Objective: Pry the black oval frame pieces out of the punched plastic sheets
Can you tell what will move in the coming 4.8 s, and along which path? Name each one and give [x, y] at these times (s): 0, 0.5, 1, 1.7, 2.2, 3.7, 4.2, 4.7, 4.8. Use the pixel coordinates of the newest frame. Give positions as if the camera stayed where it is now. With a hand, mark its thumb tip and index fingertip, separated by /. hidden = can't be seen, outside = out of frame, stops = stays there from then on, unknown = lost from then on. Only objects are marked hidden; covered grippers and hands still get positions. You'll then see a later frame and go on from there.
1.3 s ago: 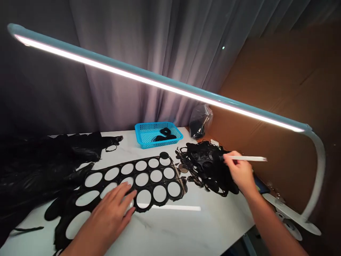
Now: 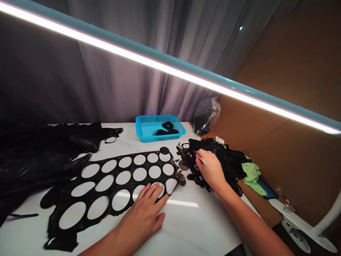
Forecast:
metal tweezers: [201, 159] [182, 167] [182, 171] [188, 146] [163, 158] [167, 173] [168, 179] [189, 147] [186, 158]
bunch of black oval frames: hidden [167, 170] [166, 170] [177, 146] [151, 159] [152, 177] [153, 177] [180, 143] [172, 158]
left hand: [158, 211]/[170, 199] [165, 204]/[171, 187] [165, 207]/[171, 188] [166, 215]/[176, 195] [151, 193]/[154, 177] [147, 204]/[154, 187] [147, 204]/[154, 186] [146, 205]/[153, 188] [145, 211]/[154, 194]
right hand: [194, 160]/[192, 163] [170, 173]/[173, 177] [170, 174]/[173, 178] [177, 147]/[179, 151] [154, 164]/[157, 166] [156, 181]/[159, 185] [155, 183]/[157, 187] [177, 148]/[178, 153] [173, 159]/[177, 164]

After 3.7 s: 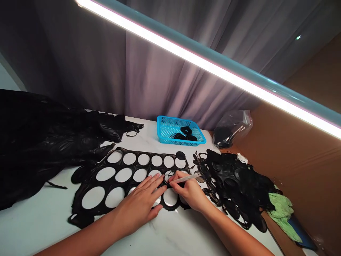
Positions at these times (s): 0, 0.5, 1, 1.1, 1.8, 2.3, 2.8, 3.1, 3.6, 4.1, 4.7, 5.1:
metal tweezers: [185, 178] [184, 185] [213, 157] [208, 167] [189, 205] [184, 234] [217, 172] [200, 181] [209, 176] [174, 158] [189, 150] [196, 154]
black punched plastic sheet: [132, 181] [132, 180] [132, 180] [133, 181] [133, 182] [133, 182] [134, 183] [134, 183] [134, 183] [132, 181] [163, 184] [176, 184]
bunch of black oval frames: [169, 178] [169, 178] [202, 149] [192, 164] [171, 199] [170, 199] [190, 176] [174, 193] [123, 182] hidden hidden hidden
small black oval disc: [181, 155] [181, 155] [181, 155] [181, 155] [181, 155] [181, 155] [181, 155] [181, 155] [181, 155] [173, 149] [181, 150] [186, 151]
left hand: [159, 204]/[169, 188] [160, 204]/[169, 188] [159, 205]/[168, 189] [158, 211]/[168, 196] [151, 224]/[168, 210] [151, 224]/[168, 210] [160, 214]/[170, 194] [174, 205]/[180, 167] [142, 174]/[146, 166] [170, 205]/[177, 203] [222, 206]/[226, 208] [227, 193]/[226, 192]
right hand: [172, 183]/[174, 188] [171, 185]/[172, 190] [198, 155]/[199, 160] [193, 165]/[196, 171] [173, 206]/[176, 214] [173, 211]/[169, 216] [198, 173]/[206, 179] [182, 195]/[188, 194] [190, 174]/[195, 181] [171, 148]/[170, 148] [194, 148]/[189, 146] [204, 145]/[203, 147]

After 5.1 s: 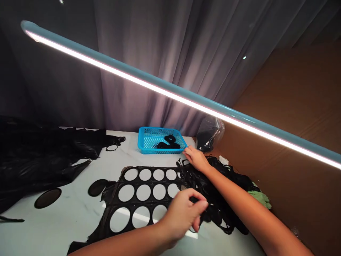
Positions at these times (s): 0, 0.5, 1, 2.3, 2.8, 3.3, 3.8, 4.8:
metal tweezers: [178, 164] [187, 170] [185, 173] [170, 178] [170, 178] [195, 153] [157, 176] [173, 160]
bunch of black oval frames: hidden hidden [157, 187] [142, 190] [143, 190] [142, 190] [127, 193] [128, 192]
left hand: [203, 201]/[204, 200] [156, 184]/[167, 178] [165, 203]/[168, 184] [151, 206]/[154, 187] [150, 206]/[154, 187] [150, 207]/[154, 187] [135, 207]/[139, 187] [135, 209]/[139, 187]
right hand: [186, 153]/[185, 156] [175, 173]/[177, 175] [174, 177]/[175, 181] [160, 180]/[161, 184] [160, 182]/[159, 185] [184, 152]/[185, 156] [145, 181]/[145, 185] [169, 160]/[168, 165]

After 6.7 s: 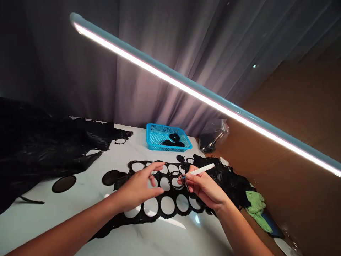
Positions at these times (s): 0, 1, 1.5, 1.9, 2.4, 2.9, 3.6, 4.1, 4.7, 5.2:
metal tweezers: [200, 170] [205, 201] [203, 213] [203, 210] [195, 235] [200, 181] [188, 203] [195, 170] [181, 189] [186, 175]
bunch of black oval frames: hidden [163, 193] [162, 203] [162, 202] [163, 202] [164, 200] [163, 198] [153, 195] [149, 196] [149, 195]
left hand: [160, 189]/[161, 166] [171, 211]/[180, 200] [168, 230]/[179, 210] [169, 232]/[179, 211] [169, 234]/[178, 213] [169, 228]/[179, 205] [169, 223]/[175, 197] [159, 218]/[167, 195] [156, 219]/[163, 195] [156, 219]/[162, 195]
right hand: [186, 174]/[192, 179] [189, 198]/[192, 206] [187, 209]/[189, 215] [187, 208]/[190, 215] [187, 212]/[183, 214] [189, 181]/[189, 187] [181, 191]/[177, 193] [184, 171]/[185, 177] [168, 191]/[168, 196] [182, 171]/[181, 175]

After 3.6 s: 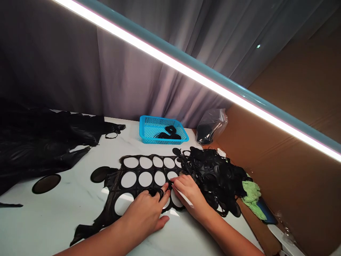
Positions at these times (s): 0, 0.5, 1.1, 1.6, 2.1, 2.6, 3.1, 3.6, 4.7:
metal tweezers: [183, 196] [190, 164] [175, 183] [181, 168] [188, 204] [182, 215] [182, 213] [176, 244] [212, 171]
black punched plastic sheet: [149, 185] [148, 184] [146, 186] [147, 185] [147, 186] [146, 187] [146, 187] [145, 188] [157, 187]
bunch of black oval frames: [157, 193] [146, 191] [142, 192] [142, 191] [137, 213] [138, 214] [138, 214] [138, 214] [126, 190]
left hand: [163, 217]/[170, 191] [153, 213]/[161, 189] [150, 215]/[157, 190] [149, 215]/[156, 190] [144, 240]/[156, 213] [146, 239]/[157, 214] [144, 240]/[158, 214] [144, 239]/[157, 214] [154, 209]/[158, 187]
right hand: [175, 185]/[172, 187] [178, 165]/[179, 171] [162, 186]/[162, 191] [176, 165]/[175, 169] [170, 204]/[173, 212] [165, 213]/[165, 219] [165, 212]/[162, 215] [164, 216]/[159, 223] [194, 176]/[201, 180]

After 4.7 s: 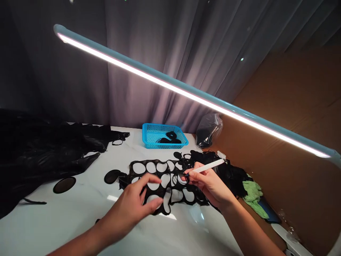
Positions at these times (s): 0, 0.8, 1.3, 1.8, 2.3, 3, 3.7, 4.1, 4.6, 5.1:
metal tweezers: [207, 167] [181, 176] [169, 183] [162, 206] [169, 183] [175, 170] [173, 198] [170, 204] [176, 196] [167, 178]
black punched plastic sheet: [160, 183] [153, 187] [154, 188] [154, 187] [154, 187] [156, 186] [153, 189] [153, 189] [152, 189] [147, 189]
bunch of black oval frames: [133, 186] [136, 193] [134, 196] [135, 196] [135, 196] [134, 196] [133, 213] [134, 214] [132, 217] [107, 221]
left hand: [158, 202]/[161, 183] [141, 206]/[153, 192] [140, 215]/[150, 196] [140, 214]/[150, 196] [139, 214]/[150, 197] [138, 212]/[151, 197] [138, 228]/[149, 212] [136, 229]/[150, 212] [136, 231]/[149, 215] [121, 234]/[135, 214]
right hand: [191, 172]/[198, 176] [166, 181]/[168, 187] [158, 188]/[159, 193] [157, 191]/[155, 193] [157, 188]/[158, 193] [171, 166]/[169, 169] [158, 206]/[161, 212] [156, 209]/[159, 215] [169, 186]/[166, 189] [149, 187]/[154, 190]

